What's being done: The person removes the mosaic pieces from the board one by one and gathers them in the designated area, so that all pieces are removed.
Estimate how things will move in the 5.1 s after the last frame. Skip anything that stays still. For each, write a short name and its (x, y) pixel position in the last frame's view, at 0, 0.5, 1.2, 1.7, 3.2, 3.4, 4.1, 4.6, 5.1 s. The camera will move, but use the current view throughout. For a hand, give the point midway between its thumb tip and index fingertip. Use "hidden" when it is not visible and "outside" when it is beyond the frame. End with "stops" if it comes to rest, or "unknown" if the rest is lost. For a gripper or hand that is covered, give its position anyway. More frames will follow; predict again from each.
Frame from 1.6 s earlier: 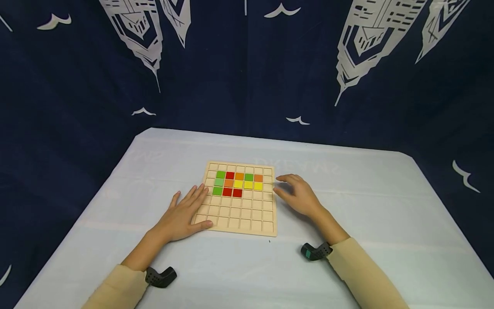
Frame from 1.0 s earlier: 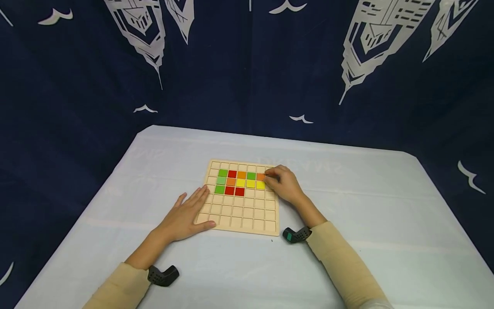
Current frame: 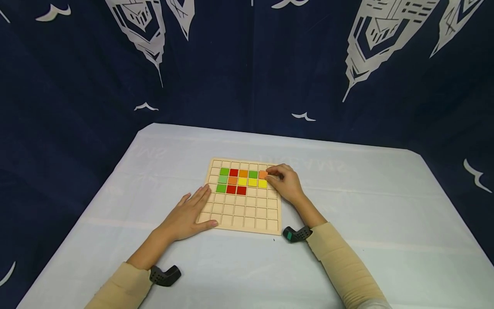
light orange square tile: (263, 175) (263, 175) (265, 174) (271, 174) (286, 178) stops
right hand: (272, 174) (272, 173) (275, 172) (280, 172) (296, 175) stops

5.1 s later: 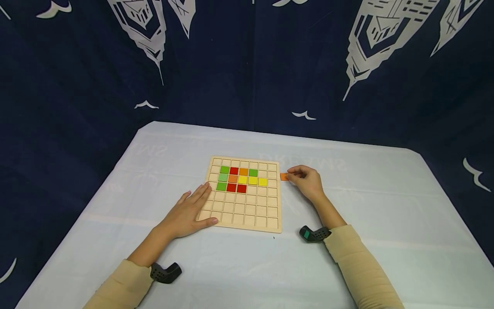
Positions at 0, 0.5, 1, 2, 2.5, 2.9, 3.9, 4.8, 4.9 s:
green square tile: (253, 173) (253, 173) (253, 173) (253, 173) (253, 173) (253, 173) (253, 172) (263, 174) (264, 174)
right hand: (293, 174) (286, 172) (276, 170) (261, 172) (261, 172) (262, 171) (263, 169) (273, 171) (274, 172)

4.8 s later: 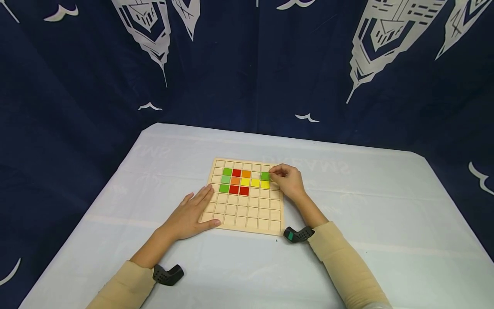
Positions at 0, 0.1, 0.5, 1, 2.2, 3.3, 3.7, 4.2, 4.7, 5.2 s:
green square tile: (266, 176) (266, 176) (273, 177) (279, 177) (295, 177) stops
right hand: (276, 173) (277, 174) (283, 174) (289, 174) (306, 174) (305, 178) stops

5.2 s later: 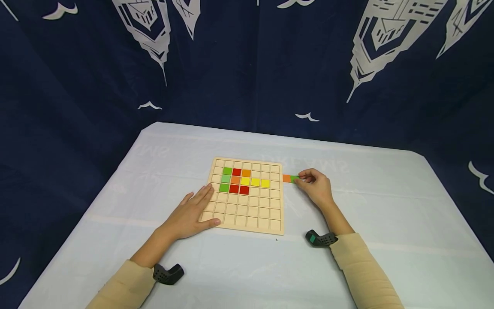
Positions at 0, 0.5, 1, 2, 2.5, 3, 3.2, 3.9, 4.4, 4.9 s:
right hand: (303, 178) (292, 174) (282, 172) (260, 170) (255, 172) stops

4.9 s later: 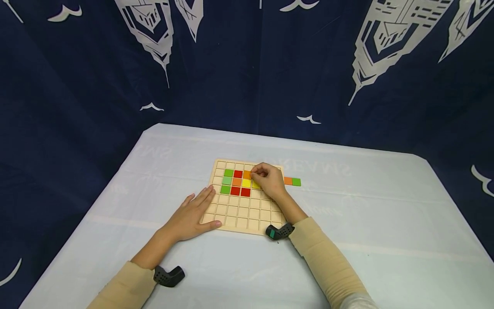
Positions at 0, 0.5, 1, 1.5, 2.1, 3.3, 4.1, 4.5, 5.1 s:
orange square tile: (248, 175) (253, 174) (260, 175) (268, 176) (276, 179) (293, 180) (304, 181) stops
right hand: (257, 174) (261, 172) (269, 173) (278, 174) (286, 177) (304, 178) (315, 179) stops

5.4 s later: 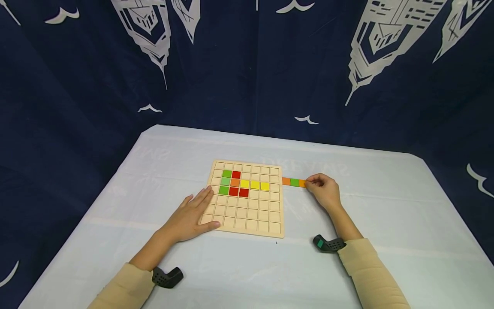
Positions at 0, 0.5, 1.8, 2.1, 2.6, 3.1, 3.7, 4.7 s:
right hand: (313, 182) (313, 180) (288, 172) (282, 171) (273, 172) (262, 172) (249, 173) (245, 174)

